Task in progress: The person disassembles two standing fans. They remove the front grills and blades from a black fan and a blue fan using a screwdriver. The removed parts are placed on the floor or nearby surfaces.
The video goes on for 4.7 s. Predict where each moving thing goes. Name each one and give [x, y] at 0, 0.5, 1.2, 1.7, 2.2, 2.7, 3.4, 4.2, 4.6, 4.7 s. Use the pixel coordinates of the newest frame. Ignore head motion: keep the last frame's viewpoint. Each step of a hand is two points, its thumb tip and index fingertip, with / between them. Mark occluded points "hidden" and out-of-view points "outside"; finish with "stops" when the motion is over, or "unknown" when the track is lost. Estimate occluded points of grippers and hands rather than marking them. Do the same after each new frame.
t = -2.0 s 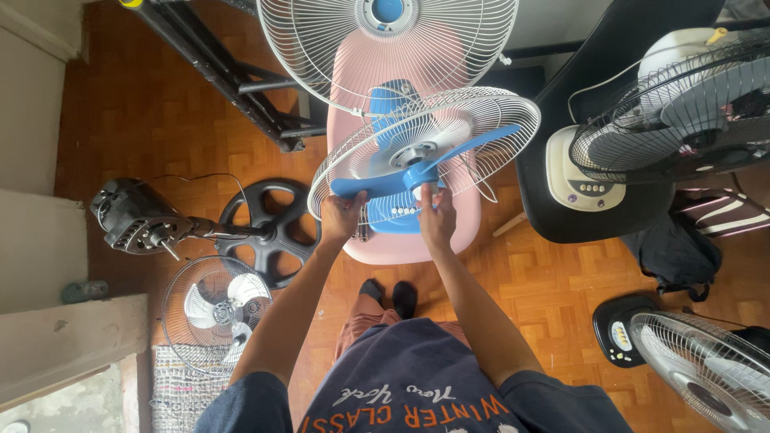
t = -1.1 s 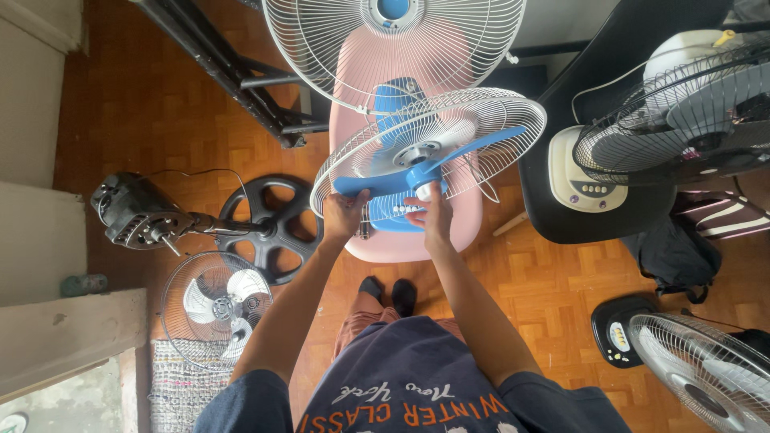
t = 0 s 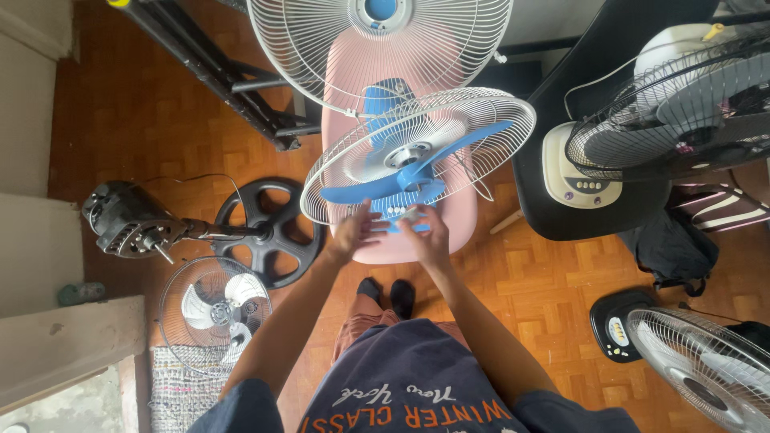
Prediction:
blue three-blade fan propeller: [414, 178] [414, 182] [414, 183] [415, 184] [420, 182] [435, 218] [507, 167] outside [368, 9] [367, 4]
small white blade cap: [413, 215] hidden hidden hidden hidden hidden hidden [279, 57] [300, 50] [303, 52]
left hand: [369, 199]/[381, 210] [379, 171]/[364, 151] [398, 135]/[380, 118] [399, 185]/[403, 171] [400, 174]/[399, 169] [402, 164]/[400, 160] [397, 136]/[381, 128] [272, 35]/[277, 42] [309, 43]/[305, 42] [310, 43]/[308, 44]
right hand: [403, 222]/[411, 207] [404, 200]/[438, 179] [394, 189]/[432, 168] [398, 191]/[432, 171] [393, 191]/[432, 169] [415, 221]/[445, 206] [477, 174]/[526, 126] [363, 40]/outside [364, 42]/outside [356, 37]/outside

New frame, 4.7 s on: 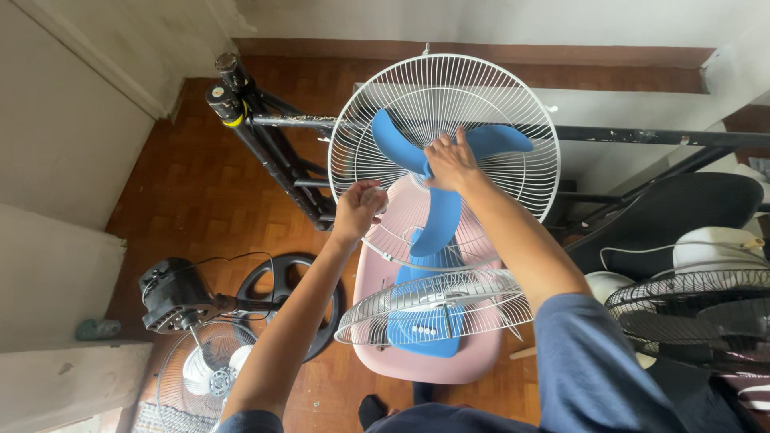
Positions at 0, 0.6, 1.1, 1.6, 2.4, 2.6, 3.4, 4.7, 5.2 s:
small white blade cap: [373, 197] [439, 197] [475, 224] stops
left hand: [381, 191]/[379, 187] [417, 190]/[435, 193] [392, 245]/[402, 243] [403, 304]/[419, 281] [392, 307]/[419, 286] stops
right hand: [421, 183]/[424, 145] [445, 210]/[442, 188] [478, 209]/[481, 186] [471, 312]/[470, 309] [458, 295]/[450, 295] [455, 294]/[452, 293] [455, 302]/[467, 298] [464, 301]/[456, 302] [441, 313]/[464, 305]

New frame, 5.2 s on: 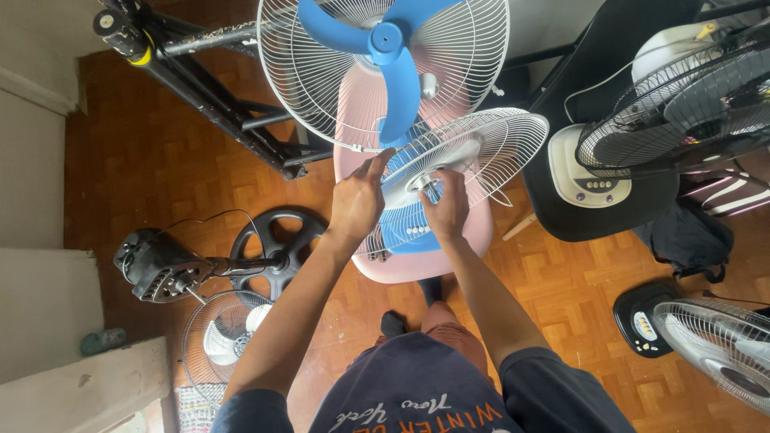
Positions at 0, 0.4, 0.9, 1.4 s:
right hand: [423, 191]/[443, 174] [425, 179]/[438, 177] [445, 173]/[433, 185] [419, 190]/[437, 176]

